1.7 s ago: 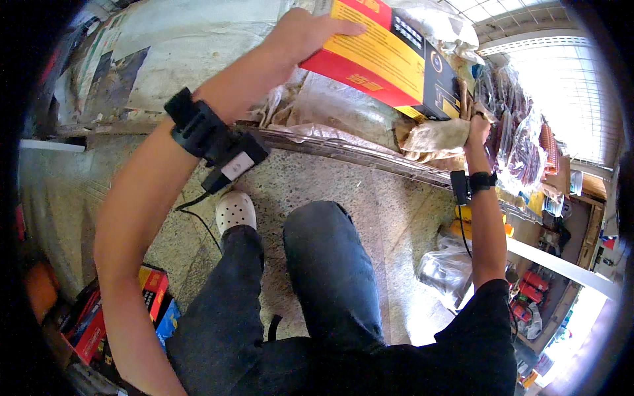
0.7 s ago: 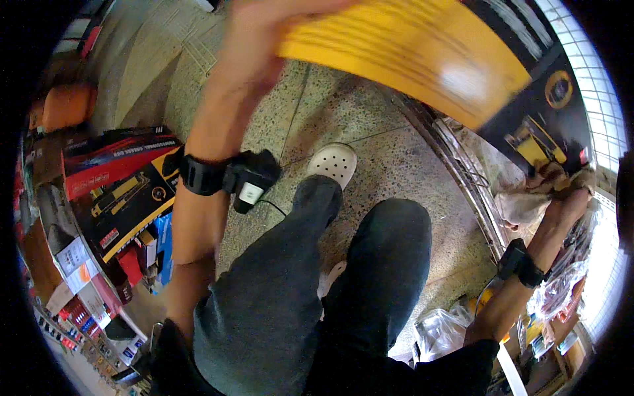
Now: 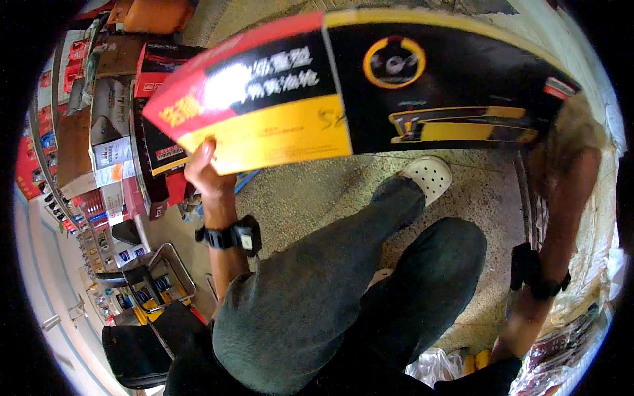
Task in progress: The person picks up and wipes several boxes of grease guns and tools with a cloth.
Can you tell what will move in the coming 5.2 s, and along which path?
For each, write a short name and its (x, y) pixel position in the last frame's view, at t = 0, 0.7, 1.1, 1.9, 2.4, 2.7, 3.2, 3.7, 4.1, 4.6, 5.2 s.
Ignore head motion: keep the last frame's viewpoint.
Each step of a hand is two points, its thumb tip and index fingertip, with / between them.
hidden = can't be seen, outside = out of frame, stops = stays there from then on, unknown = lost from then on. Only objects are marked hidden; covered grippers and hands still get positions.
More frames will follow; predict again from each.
red, yellow and black grease gun box: (347, 89) (302, 130) (325, 166) (308, 196) (291, 211) (276, 211) (290, 204) (234, 203) (250, 177) (260, 173) (246, 173)
brown wiping cloth: (567, 139) (536, 126) (582, 251) (560, 215) (561, 219) (567, 214) hidden (251, 246) (246, 197) (265, 195) (265, 197)
left hand: (203, 150)/(198, 112) (232, 172)/(192, 106) (253, 172)/(285, 135) (248, 213)/(263, 171) (241, 171)/(242, 106) (243, 150)/(241, 92) (265, 136)/(260, 90) (212, 152)/(205, 109) (169, 139)/(201, 102) (146, 180)/(170, 138) (167, 174)/(185, 139)
right hand: (575, 128)/(563, 112) (542, 116)/(534, 101) (598, 279)/(607, 264) (554, 233)/(567, 238) (555, 237)/(566, 239) (574, 241)/(576, 237) unknown

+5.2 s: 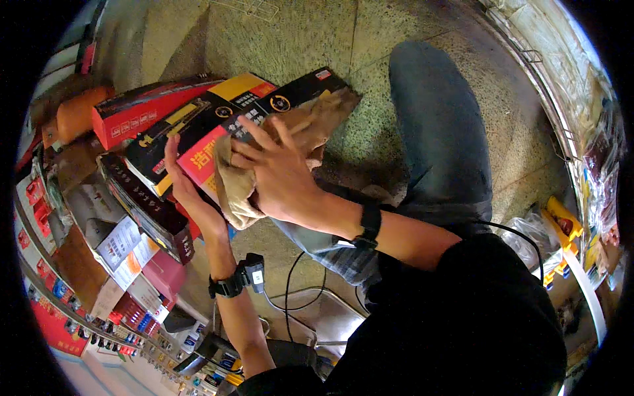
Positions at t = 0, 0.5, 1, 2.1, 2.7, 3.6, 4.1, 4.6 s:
red, yellow and black grease gun box: (248, 127) (244, 146) (261, 127) (280, 86) (274, 97) (323, 71) (330, 66) (280, 48)
brown wiping cloth: (277, 144) (307, 116) (355, 74) (311, 109) (315, 103) (390, 80) (402, 72) (310, 111)
left hand: (172, 168)/(175, 138) (186, 143)/(177, 116) (188, 130)/(181, 104) (271, 44)/(205, 38) (306, 149)/(277, 114) (433, 107)/(394, 85) (424, 97)/(409, 91) (238, 83)/(208, 85)
right hand: (252, 188)/(234, 160) (270, 131)/(272, 112) (329, 74)/(331, 64) (295, 116)/(299, 73) (316, 106)/(320, 98) (362, 6)/(360, 8) outside (316, 45)/(327, 36)

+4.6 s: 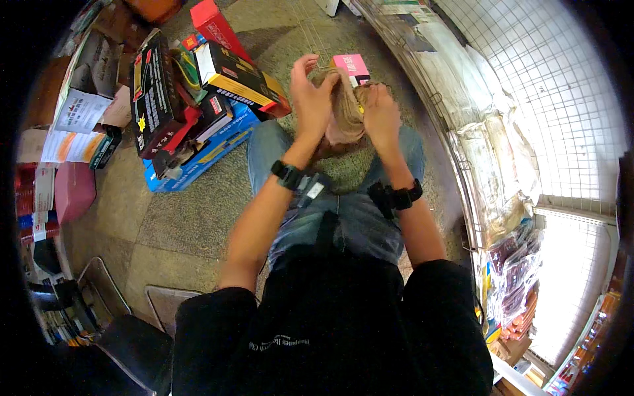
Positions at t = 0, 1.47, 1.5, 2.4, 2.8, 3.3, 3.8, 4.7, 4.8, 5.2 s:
red, yellow and black grease gun box: (351, 79) (357, 95) (357, 94) (326, 82) (310, 86) (328, 91) (343, 113) (350, 112) stops
brown wiping cloth: (343, 111) (337, 122) (337, 118) (313, 83) (317, 161) (337, 98) (406, 124) (483, 166) stops
left hand: (339, 73)/(323, 62) (339, 106)/(351, 109) (336, 100)/(354, 109) (326, 110)/(316, 87) (301, 96)/(293, 95) (335, 67)/(342, 64) (352, 82)/(348, 65) stops
right hand: (368, 88)/(369, 90) (372, 104)/(375, 109) (370, 105)/(374, 110) (330, 109)/(342, 101) (319, 108)/(326, 98) (347, 98)/(347, 100) (456, 82)/(436, 81) (466, 151)/(467, 153) (460, 153)/(466, 151) (460, 154)/(465, 151)

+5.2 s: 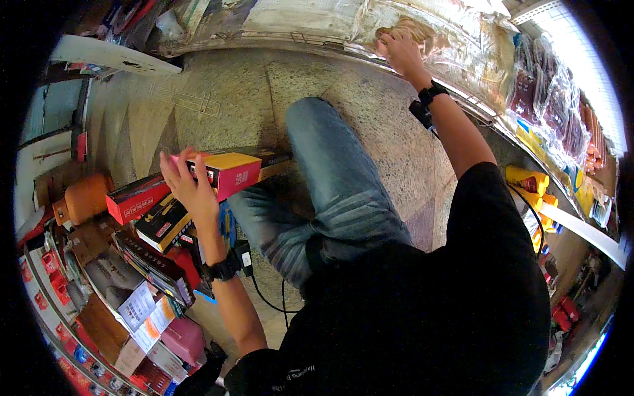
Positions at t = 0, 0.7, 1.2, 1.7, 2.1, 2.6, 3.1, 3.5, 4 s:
red, yellow and black grease gun box: (232, 173) (228, 180) (219, 170) (201, 166) (192, 160) (188, 165) (180, 198) (181, 197) (202, 177)
left hand: (200, 159)/(189, 150) (204, 183)/(169, 171) (184, 164)/(161, 146) (153, 160)/(135, 148) (150, 162)/(137, 152) (148, 170)/(136, 163) (146, 190)/(143, 185) (148, 195)/(144, 193) (266, 47)/(268, 38)
right hand: (382, 47)/(383, 38) (377, 46)/(381, 38) (375, 44)/(378, 38) (383, 46)/(382, 38) (386, 49)/(384, 38) (383, 49)/(381, 40) (371, 47)/(376, 43) (380, 47)/(382, 43) (371, 40)/(380, 38)

